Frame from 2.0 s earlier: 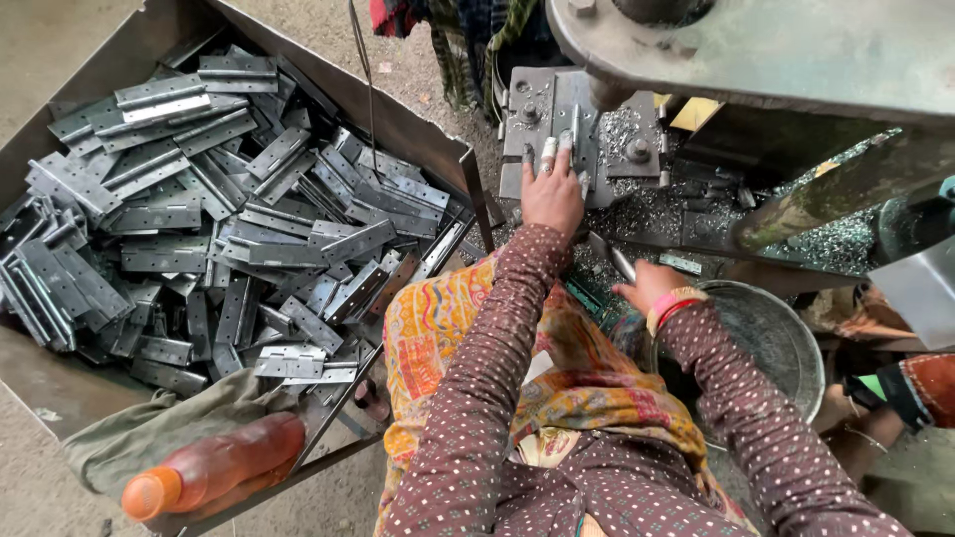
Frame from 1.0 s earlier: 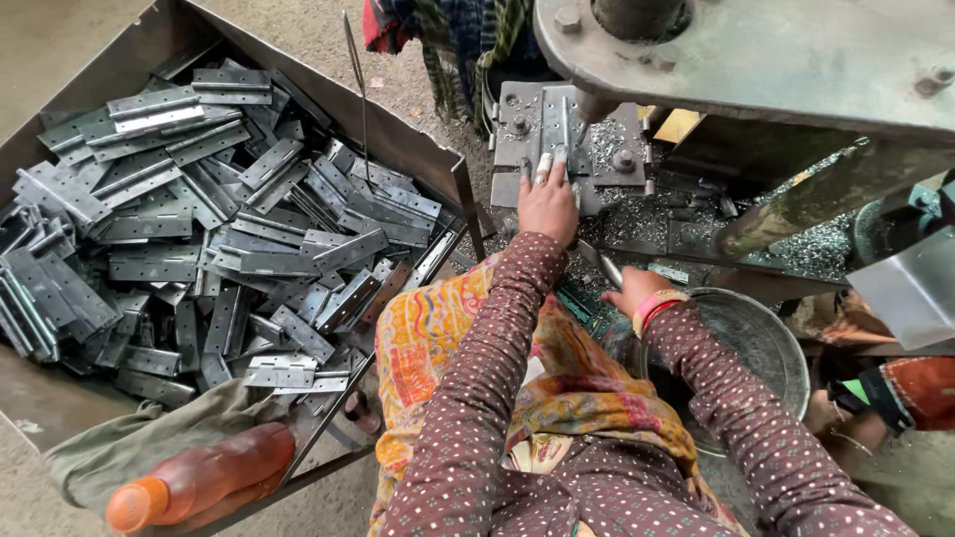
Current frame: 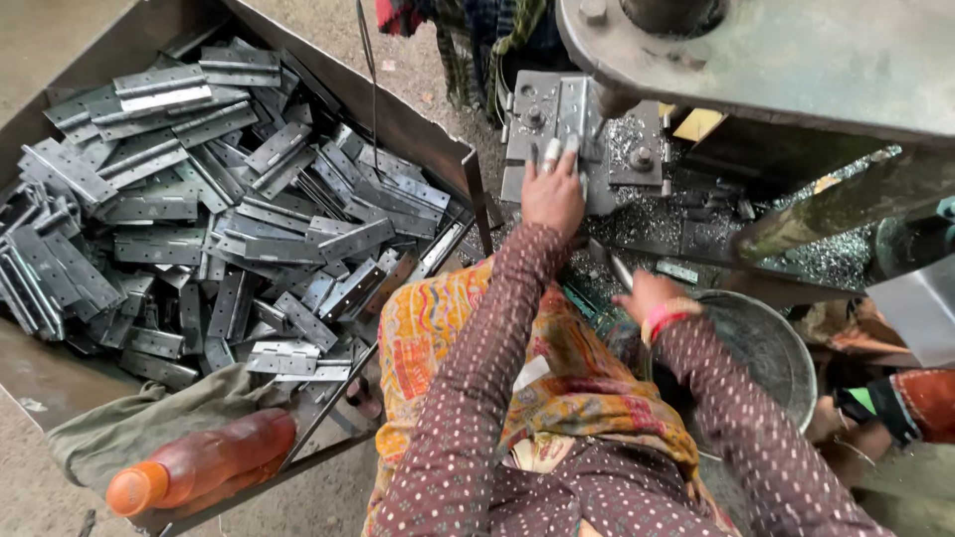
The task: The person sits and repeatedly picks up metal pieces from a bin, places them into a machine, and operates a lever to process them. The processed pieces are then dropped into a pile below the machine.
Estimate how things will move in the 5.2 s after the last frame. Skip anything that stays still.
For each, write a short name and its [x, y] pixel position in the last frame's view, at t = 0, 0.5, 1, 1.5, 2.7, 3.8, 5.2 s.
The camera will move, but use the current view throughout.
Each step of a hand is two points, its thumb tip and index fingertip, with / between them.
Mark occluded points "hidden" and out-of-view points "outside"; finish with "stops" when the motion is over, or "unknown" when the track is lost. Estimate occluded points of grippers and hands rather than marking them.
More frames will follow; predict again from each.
steel hinge: [579, 116] [577, 94] [577, 94] [577, 94] [577, 94] hidden hidden
steel hinge: [352, 291] [352, 291] [353, 273] [530, 174] [579, 139] [570, 112] [587, 189]
metal machine lever: [619, 272] [623, 286] [633, 258] [628, 269] [611, 275] [608, 298] [630, 277]
left hand: [576, 182]/[572, 180] [564, 185]/[561, 186] [352, 292]/[351, 284] [540, 201]/[537, 175] [582, 183]/[573, 178] [568, 163]/[566, 172] [591, 225]/[578, 210]
right hand: [617, 301]/[641, 291] [615, 305]/[635, 302] [627, 288]/[656, 280] [616, 293]/[646, 284] [612, 306]/[633, 302] [604, 311]/[624, 306] [636, 261]/[660, 251]

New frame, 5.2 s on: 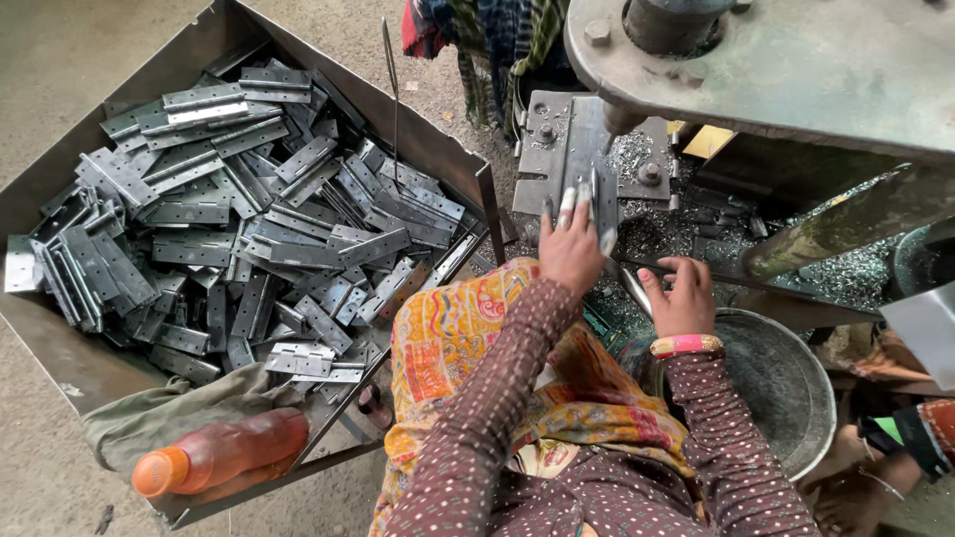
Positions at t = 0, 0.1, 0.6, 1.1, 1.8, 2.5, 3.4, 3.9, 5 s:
steel hinge: [594, 201] [591, 181] [590, 163] [592, 142] [586, 124] [580, 119] [580, 119] [580, 119] hidden
steel hinge: [373, 248] [373, 248] [373, 248] [373, 248] [373, 248] [350, 252] [460, 191] [581, 198] [584, 150]
metal machine lever: [636, 288] [623, 279] [628, 282] [629, 279] [621, 303] [634, 280] [622, 284] stops
left hand: [598, 237]/[586, 222] [602, 212]/[585, 204] [584, 214]/[579, 206] [589, 199]/[586, 199] [587, 179]/[586, 183] [351, 253]/[348, 232] [443, 198]/[436, 179] [580, 241]/[575, 225] [582, 202]/[581, 199]
right hand: [642, 273]/[666, 263] [625, 287]/[658, 271] [622, 319]/[648, 299] [625, 311]/[650, 297] [619, 326]/[640, 326] [630, 307]/[661, 300] [616, 314]/[644, 307] stops

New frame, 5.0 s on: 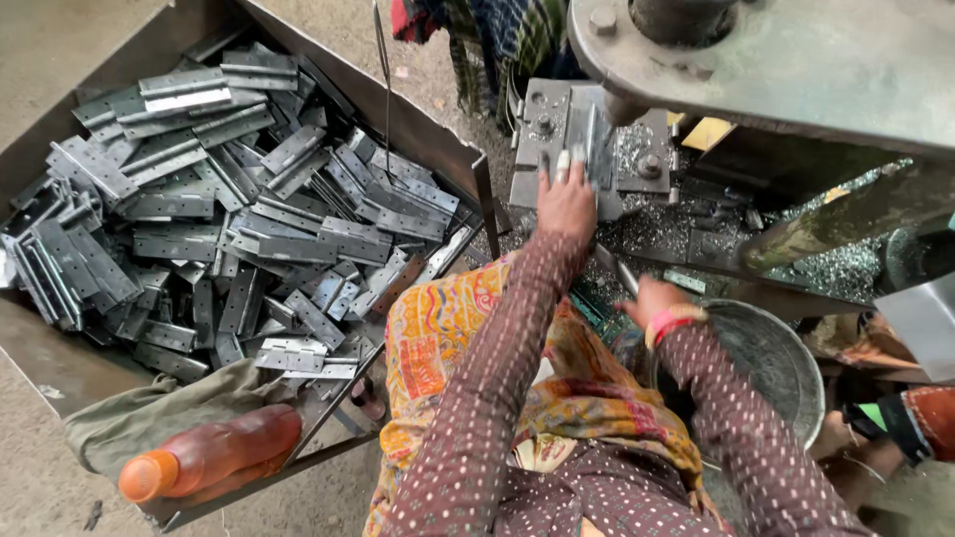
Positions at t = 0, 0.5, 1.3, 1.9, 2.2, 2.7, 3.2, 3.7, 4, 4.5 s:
steel hinge: [591, 145] [590, 133] [608, 219] [573, 174] [587, 170] [588, 173] [587, 158] [594, 133] [589, 122] [589, 106]
left hand: [586, 197]/[585, 194] [585, 192]/[581, 198] [592, 251]/[593, 231] [566, 212]/[562, 195] [587, 225]/[579, 216] [588, 230]/[581, 218] [585, 207]/[582, 203] [590, 197]/[586, 196] [587, 199]/[583, 201] [581, 188]/[577, 188]
right hand: [620, 311]/[647, 300] [616, 309]/[642, 301] [645, 263]/[667, 258] [647, 272]/[671, 266] [637, 274]/[659, 269] [611, 307]/[642, 288] [618, 312]/[641, 296] [620, 311]/[644, 299] [610, 321]/[633, 311] [614, 321]/[635, 316]

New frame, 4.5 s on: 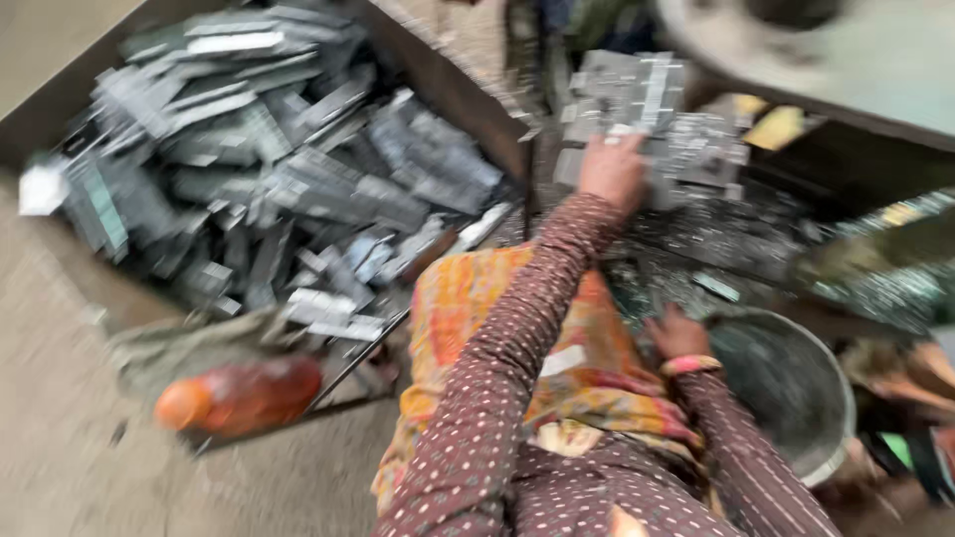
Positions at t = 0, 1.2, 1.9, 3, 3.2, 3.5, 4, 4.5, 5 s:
steel hinge: [391, 204] [375, 208] [658, 197] [644, 171] [651, 148] [652, 144] [649, 120] [658, 107] [655, 219]
metal machine lever: [654, 295] [675, 278] [661, 287] [662, 276] [652, 302] [660, 285] [649, 291] [649, 300] [677, 297]
left hand: [637, 184]/[631, 183] [375, 221]/[372, 207] [668, 251]/[636, 220] [644, 205]/[630, 199] [648, 188]/[631, 183] [640, 197]/[647, 182] [637, 192]/[635, 192] [646, 163]/[634, 168] [641, 249]/[644, 233]
right hand: [641, 323]/[663, 321] [662, 307]/[694, 303] [647, 315]/[677, 309] [651, 308]/[681, 303] [644, 321]/[666, 320] [648, 312]/[678, 306] [641, 315]/[665, 314] [636, 328]/[657, 328] [706, 267]/[735, 261]

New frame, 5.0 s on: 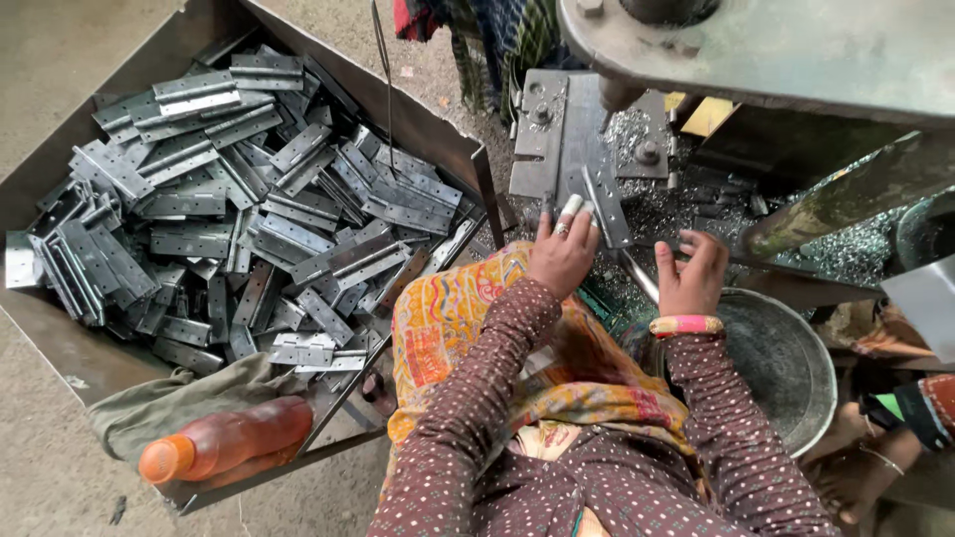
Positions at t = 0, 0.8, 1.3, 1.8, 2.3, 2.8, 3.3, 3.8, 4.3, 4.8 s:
steel hinge: [597, 206] [590, 170] [589, 172] [588, 170] [585, 149] [590, 129] [587, 96] stops
steel hinge: [370, 264] [370, 264] [370, 264] [370, 264] [370, 264] [370, 264] [370, 264] [337, 268] [568, 187] [588, 169]
metal machine lever: [639, 277] [635, 271] [619, 283] [623, 283] [623, 289] [623, 279] [632, 288] [639, 270] [633, 274] [630, 273]
left hand: [593, 237]/[593, 221] [592, 215]/[583, 213] [591, 211]/[585, 206] [583, 209]/[579, 206] [587, 194]/[580, 190] [588, 190]/[586, 190] [546, 184]/[546, 171] [363, 259]/[368, 243] [572, 197]/[549, 193] [596, 179]/[583, 177]
right hand: [658, 244]/[686, 234] [644, 253]/[672, 244] [619, 312]/[645, 293] [624, 304]/[646, 296] [620, 307]/[643, 300] [624, 304]/[648, 298] [628, 308]/[652, 306] [632, 297]/[658, 289] [627, 303]/[656, 296] [622, 299]/[651, 291]

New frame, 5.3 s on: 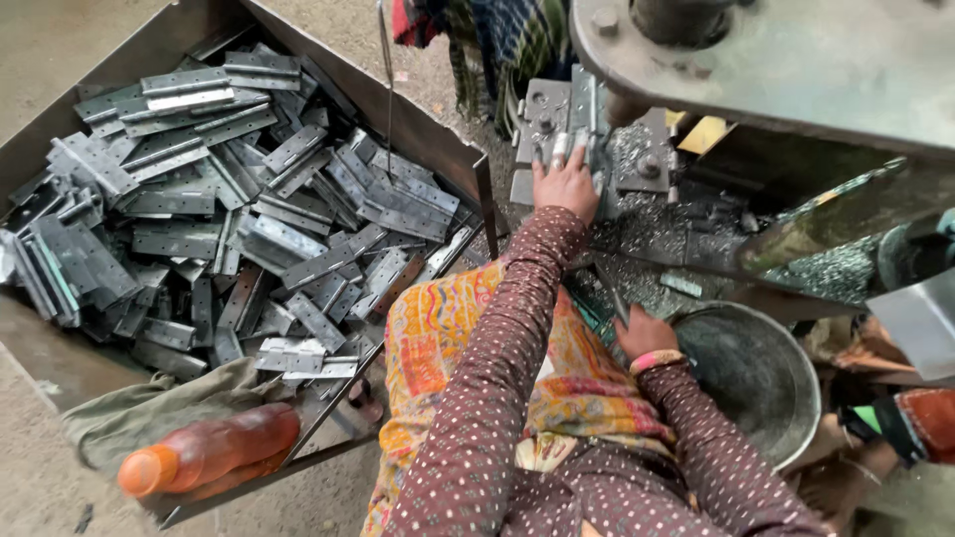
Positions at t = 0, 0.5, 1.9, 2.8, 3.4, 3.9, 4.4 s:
steel hinge: [588, 155] [589, 139] [599, 120] [585, 117] [590, 120] [604, 204] [560, 160]
metal machine lever: [616, 300] [617, 291] [631, 266] [623, 279] [622, 267] [643, 277] [643, 277]
left hand: [583, 175]/[582, 173] [590, 181]/[585, 187] [595, 174]/[593, 174] [589, 157]/[578, 169] [590, 174]/[581, 181] [608, 212]/[603, 201] [570, 183]/[535, 171]
right hand: [612, 317]/[629, 312] [613, 316]/[636, 313] [627, 299]/[652, 293] [622, 302]/[645, 295] [633, 281]/[655, 279] [664, 250]/[700, 240] [657, 257]/[688, 247]

